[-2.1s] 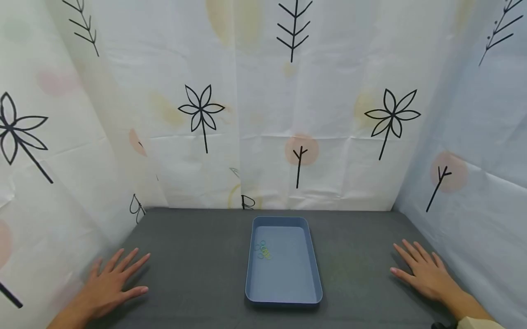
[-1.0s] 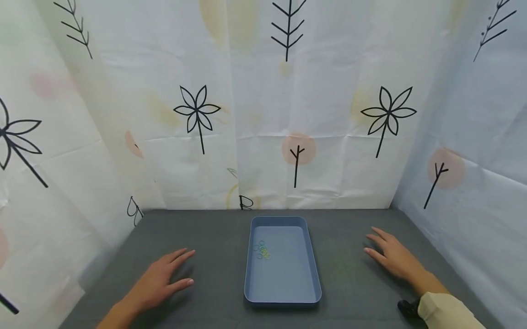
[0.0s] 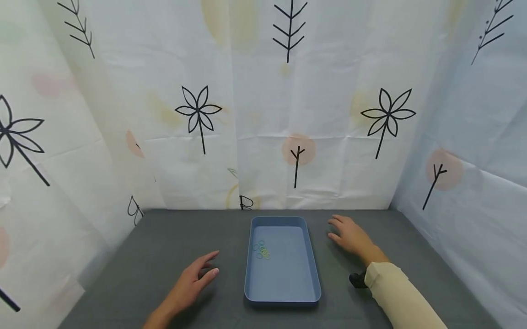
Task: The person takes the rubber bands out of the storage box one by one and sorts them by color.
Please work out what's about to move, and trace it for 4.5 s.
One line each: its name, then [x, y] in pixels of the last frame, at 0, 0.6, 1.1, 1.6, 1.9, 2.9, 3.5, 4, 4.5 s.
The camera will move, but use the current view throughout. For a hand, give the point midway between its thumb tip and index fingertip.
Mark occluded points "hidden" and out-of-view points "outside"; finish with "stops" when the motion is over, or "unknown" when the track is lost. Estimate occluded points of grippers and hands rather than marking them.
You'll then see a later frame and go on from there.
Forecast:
left hand: [216, 263] [236, 263] [243, 256] [246, 261] [246, 266] stops
right hand: [329, 230] [313, 220] [298, 214] [289, 212] [282, 219] [267, 248] [266, 255] stops

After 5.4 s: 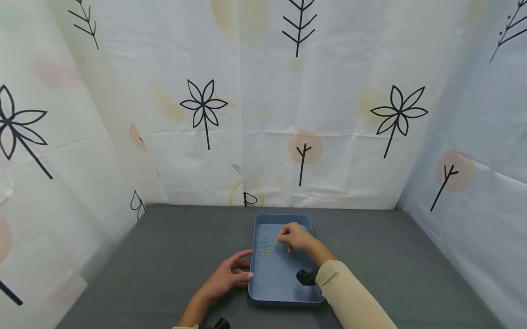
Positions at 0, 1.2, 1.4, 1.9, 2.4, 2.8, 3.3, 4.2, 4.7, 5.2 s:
yellow rubber band: [278, 244] [310, 224] [313, 226] [322, 232] [325, 238] stops
right hand: [277, 243] [310, 224] [315, 226] [324, 232] [328, 238] [327, 239] [327, 240] [327, 241] [325, 242] [323, 233]

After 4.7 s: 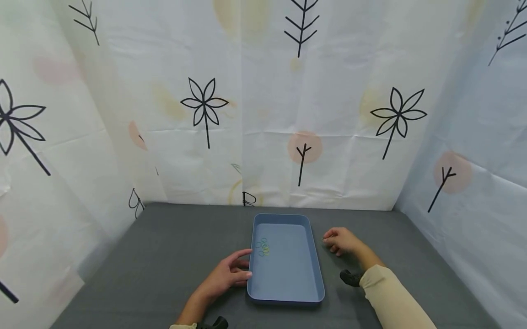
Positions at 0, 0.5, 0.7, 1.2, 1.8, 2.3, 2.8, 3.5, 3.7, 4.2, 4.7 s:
right hand: [324, 242] [322, 233] [319, 228] [306, 215] [290, 219] [278, 227] [270, 233] [267, 245] [267, 247] stops

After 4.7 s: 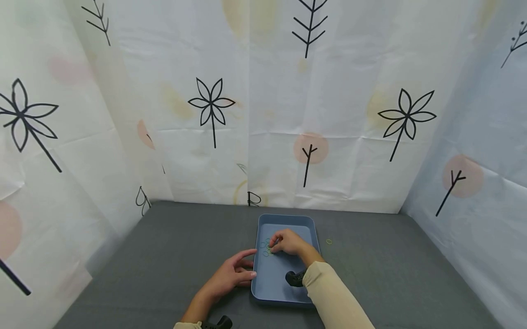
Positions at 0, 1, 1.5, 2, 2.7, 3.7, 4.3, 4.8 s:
yellow rubber band: [270, 250] [271, 251] [271, 251] [272, 248] [281, 231] [319, 229] [330, 237] [336, 241]
right hand: [270, 251] [272, 252] [272, 252] [272, 248] [281, 231] [319, 227] [332, 237] [337, 242]

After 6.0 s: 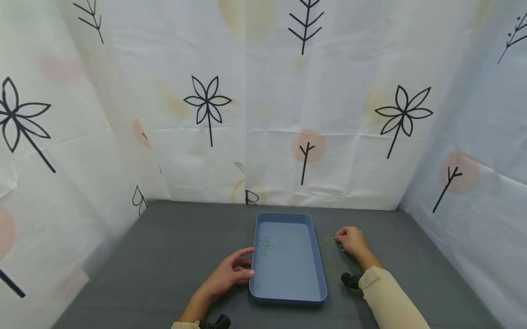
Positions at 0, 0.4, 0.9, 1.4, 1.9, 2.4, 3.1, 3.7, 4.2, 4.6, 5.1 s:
right hand: [336, 240] [336, 238] [331, 229] [322, 219] [310, 215] [297, 217] [281, 227] [273, 233] [269, 240] [267, 245] [267, 247]

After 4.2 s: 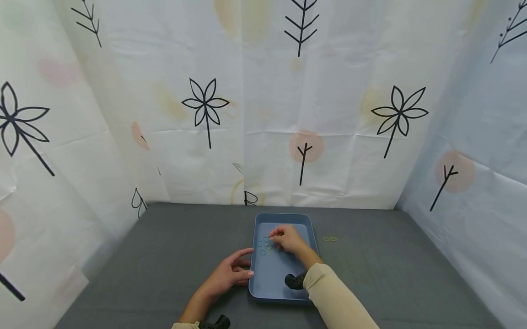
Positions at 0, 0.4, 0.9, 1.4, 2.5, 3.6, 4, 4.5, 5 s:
blue-green rubber band: [267, 246] [267, 246] [266, 245] [265, 246] [265, 246] [271, 232] [280, 224] [294, 219] [308, 219]
right hand: [268, 240] [266, 245] [266, 247] [266, 247] [266, 247] [271, 231] [281, 224] [295, 219] [309, 220]

